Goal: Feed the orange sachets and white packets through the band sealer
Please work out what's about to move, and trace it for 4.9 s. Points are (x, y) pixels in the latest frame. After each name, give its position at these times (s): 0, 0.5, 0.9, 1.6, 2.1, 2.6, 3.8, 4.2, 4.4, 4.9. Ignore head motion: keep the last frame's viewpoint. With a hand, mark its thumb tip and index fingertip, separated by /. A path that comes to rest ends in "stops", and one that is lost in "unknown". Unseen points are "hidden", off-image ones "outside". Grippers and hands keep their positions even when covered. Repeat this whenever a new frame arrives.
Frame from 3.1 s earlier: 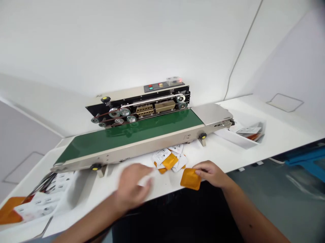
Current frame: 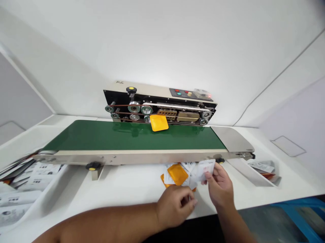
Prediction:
white packet: (205, 169) (196, 191) (197, 187) (231, 128) (208, 124) (210, 124) (171, 121) stops
orange sachet: (178, 173) (178, 173) (178, 173) (178, 173) (178, 173) (178, 173) (179, 174) (194, 184) (190, 190) (189, 183)
left hand: (196, 203)/(193, 205) (190, 190)/(192, 185) (191, 185)/(188, 182) (195, 195)/(193, 191) (193, 197)/(194, 197) (194, 202)/(194, 203) (198, 219)/(195, 223) (190, 187)/(184, 167) (189, 186)/(191, 178) (186, 177)/(184, 176)
right hand: (206, 172)/(205, 162) (205, 185)/(202, 181) (209, 186)/(207, 180) (235, 129)/(237, 128) (214, 125)/(214, 124) (214, 122)/(217, 122) (187, 182)/(179, 177) (198, 178)/(196, 171) (196, 179)/(195, 178) (201, 179)/(198, 169)

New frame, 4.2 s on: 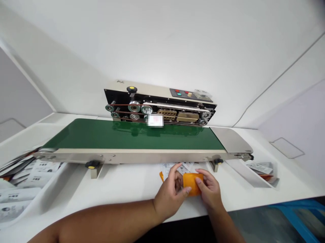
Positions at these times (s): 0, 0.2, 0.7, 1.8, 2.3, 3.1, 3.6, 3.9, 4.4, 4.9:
orange sachet: (192, 184) (189, 189) (187, 182) (198, 206) (205, 195) (201, 124) (177, 124) stops
white packet: hidden hidden hidden (170, 173) (170, 173) (170, 173) (170, 173) (170, 176) (197, 171) (185, 184)
left hand: (188, 186)/(183, 167) (187, 186)/(189, 178) (184, 177)/(183, 176) (192, 197)/(194, 189) (194, 192)/(187, 184) (192, 195)/(190, 188) (194, 212)/(193, 211) (198, 232)/(195, 228) (196, 208)/(192, 211) (185, 178)/(184, 172)
right hand: (196, 178)/(195, 171) (194, 179)/(193, 177) (199, 179)/(196, 169) (196, 190)/(194, 194) (211, 180)/(210, 181) (207, 125)/(208, 125) (197, 165)/(193, 161) (173, 187)/(171, 174) (203, 171)/(201, 167) (189, 177)/(189, 176)

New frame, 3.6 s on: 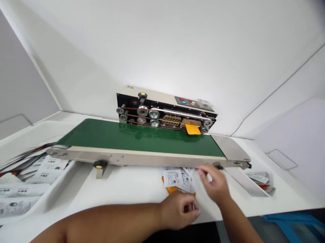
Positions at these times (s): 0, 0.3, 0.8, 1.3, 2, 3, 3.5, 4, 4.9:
white packet: (173, 178) (173, 180) (199, 176) (188, 188) (188, 179) (214, 130) (201, 131) stops
orange sachet: (170, 188) (170, 188) (170, 188) (170, 188) (170, 188) (170, 188) (170, 188) (173, 181) (205, 181)
left hand: (198, 216)/(196, 215) (202, 236)/(198, 232) (199, 211)/(196, 215) (189, 181)/(188, 176) (185, 173)/(178, 174) (192, 190)/(190, 187) (192, 189)/(190, 189) (203, 239)/(195, 239) (198, 212)/(199, 211)
right hand: (200, 170)/(196, 166) (176, 191)/(173, 178) (205, 176)/(203, 172) (192, 181)/(191, 181) (198, 186)/(193, 177) (215, 133)/(218, 134) (210, 133)/(212, 130) (173, 195)/(171, 179) (206, 178)/(204, 175)

